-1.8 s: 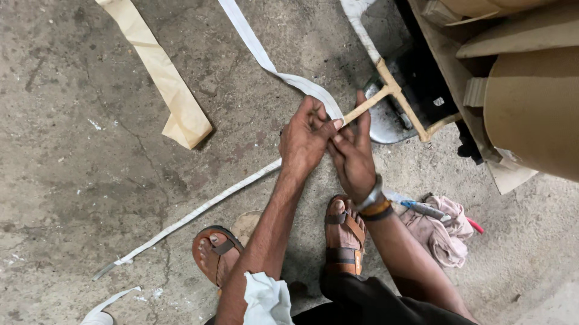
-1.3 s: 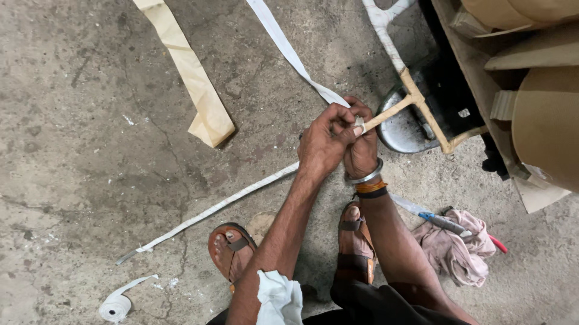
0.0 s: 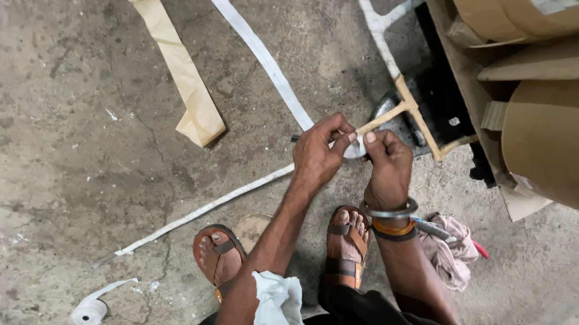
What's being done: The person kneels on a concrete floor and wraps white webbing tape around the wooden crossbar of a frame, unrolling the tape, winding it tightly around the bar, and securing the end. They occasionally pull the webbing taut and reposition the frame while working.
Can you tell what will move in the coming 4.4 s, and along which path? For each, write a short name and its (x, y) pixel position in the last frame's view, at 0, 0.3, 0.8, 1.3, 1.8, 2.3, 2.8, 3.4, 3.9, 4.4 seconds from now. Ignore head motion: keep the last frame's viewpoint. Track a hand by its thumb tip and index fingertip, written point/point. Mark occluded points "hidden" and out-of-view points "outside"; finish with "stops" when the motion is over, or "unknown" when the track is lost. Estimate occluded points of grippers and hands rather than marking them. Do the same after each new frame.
white webbing tape strip: (270, 65) (273, 81) (263, 80) (284, 74) (292, 47) (294, 50) (294, 50) (296, 51) (302, 68) (296, 100)
right hand: (369, 133)/(364, 141) (361, 126)/(358, 135) (376, 164)/(373, 167) (348, 21)/outside (355, 137)/(376, 106) (353, 124)/(351, 111) (349, 123)/(350, 116) (341, 118)/(346, 118) (366, 140)/(357, 141) (370, 119)/(366, 136)

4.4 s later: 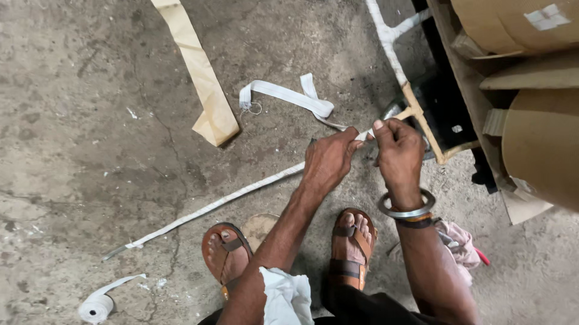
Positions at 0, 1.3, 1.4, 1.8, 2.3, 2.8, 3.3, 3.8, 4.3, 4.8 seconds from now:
white webbing tape strip: (308, 102) (394, 55) (369, 49) (354, 86) (338, 64) (337, 69) (344, 78) (346, 81) (399, 183) (378, 66)
left hand: (363, 142)/(354, 140) (371, 125)/(369, 123) (371, 124)/(370, 127) (370, 132)/(370, 146) (372, 133)/(372, 150) (366, 148)/(375, 130) (376, 140)/(379, 133) (382, 140)/(381, 127) (377, 132)/(381, 124) (377, 120)/(377, 125)

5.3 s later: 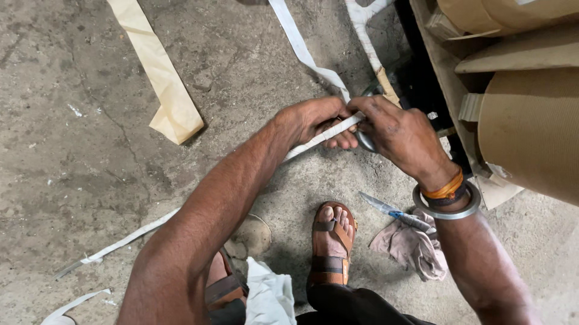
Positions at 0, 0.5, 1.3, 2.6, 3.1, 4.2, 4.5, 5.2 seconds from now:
white webbing tape strip: (303, 54) (303, 58) (299, 44) (296, 49) (334, 61) (346, 90) (361, 132) (432, 112)
left hand: (347, 111)/(353, 129) (341, 108)/(335, 125) (364, 118)/(355, 134) (359, 96)/(365, 111) (362, 113)/(361, 136) (282, 30)/(295, 32) (324, 89)/(327, 70) (371, 102)/(369, 100)
right hand: (363, 133)/(355, 105) (365, 119)/(354, 99) (374, 124)/(365, 123) outside/(408, 3) (374, 130)/(375, 112) (388, 121)/(392, 134) (395, 120)/(412, 125) (478, 107)/(495, 86)

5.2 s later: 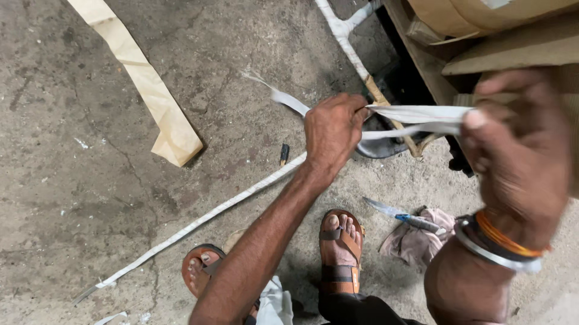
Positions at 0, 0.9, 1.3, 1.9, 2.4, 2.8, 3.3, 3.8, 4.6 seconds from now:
white webbing tape strip: (425, 116) (321, 66) (321, 69) (321, 71) (323, 58) (324, 53) (328, 54) (346, 78) (419, 178)
left hand: (365, 109)/(362, 106) (361, 111)/(367, 132) (368, 118)/(365, 145) (362, 132)/(375, 115) (372, 122)/(380, 113) (375, 122)/(378, 116) (379, 120)/(376, 113) stops
right hand: (469, 109)/(484, 86) (391, 135)/(383, 122) (376, 125)/(378, 115) (390, 117)/(394, 119) (391, 115)/(399, 119) (399, 110)/(410, 108) (395, 118)/(398, 117) (415, 139)/(419, 128) (460, 268)/(474, 261)

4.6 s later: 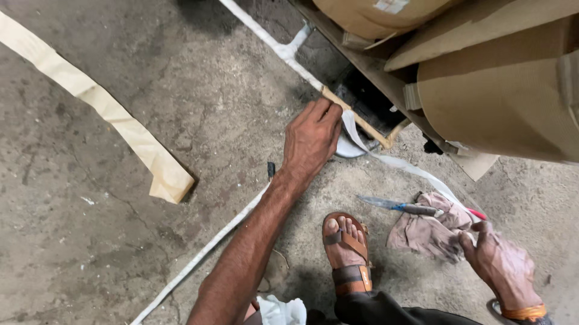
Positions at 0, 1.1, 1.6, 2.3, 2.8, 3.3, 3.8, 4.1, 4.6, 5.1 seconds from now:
white webbing tape strip: (403, 165) (387, 164) (348, 106) (343, 104) (369, 167) (367, 155) (372, 153) (370, 154) (368, 150) (339, 116)
left hand: (339, 122)/(339, 113) (338, 114)/(334, 112) (339, 110)/(332, 109) (341, 109)/(333, 111) (339, 108)/(333, 110) (343, 107)/(336, 110) (321, 98)/(321, 84) (336, 102)/(345, 86) (335, 97)/(335, 84) (333, 113)/(330, 106)
right hand: (471, 244)/(484, 236) (389, 194)/(389, 177) (356, 108)/(358, 104) (360, 112)/(354, 97) (345, 108)/(346, 80) (344, 87)/(349, 87) (338, 81)/(338, 82) (337, 84)/(336, 79) (334, 73)/(337, 71) (344, 114)/(333, 93)

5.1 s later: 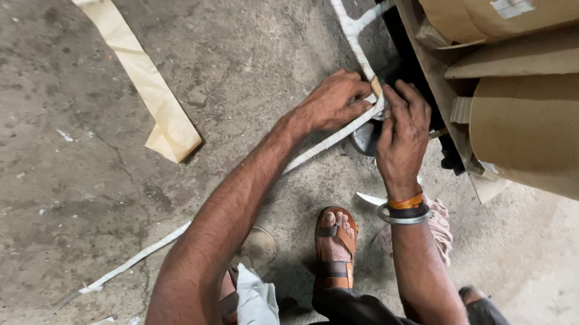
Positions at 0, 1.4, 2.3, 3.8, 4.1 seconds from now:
white webbing tape strip: (380, 112) (275, 87) (260, 111) stops
left hand: (372, 107)/(367, 100) (172, 87)/(179, 82) (357, 97)/(361, 80) (352, 93)/(355, 90) (347, 103)/(346, 103)
right hand: (390, 111)/(388, 86) (362, 87)/(365, 94) (377, 97)/(389, 99) stops

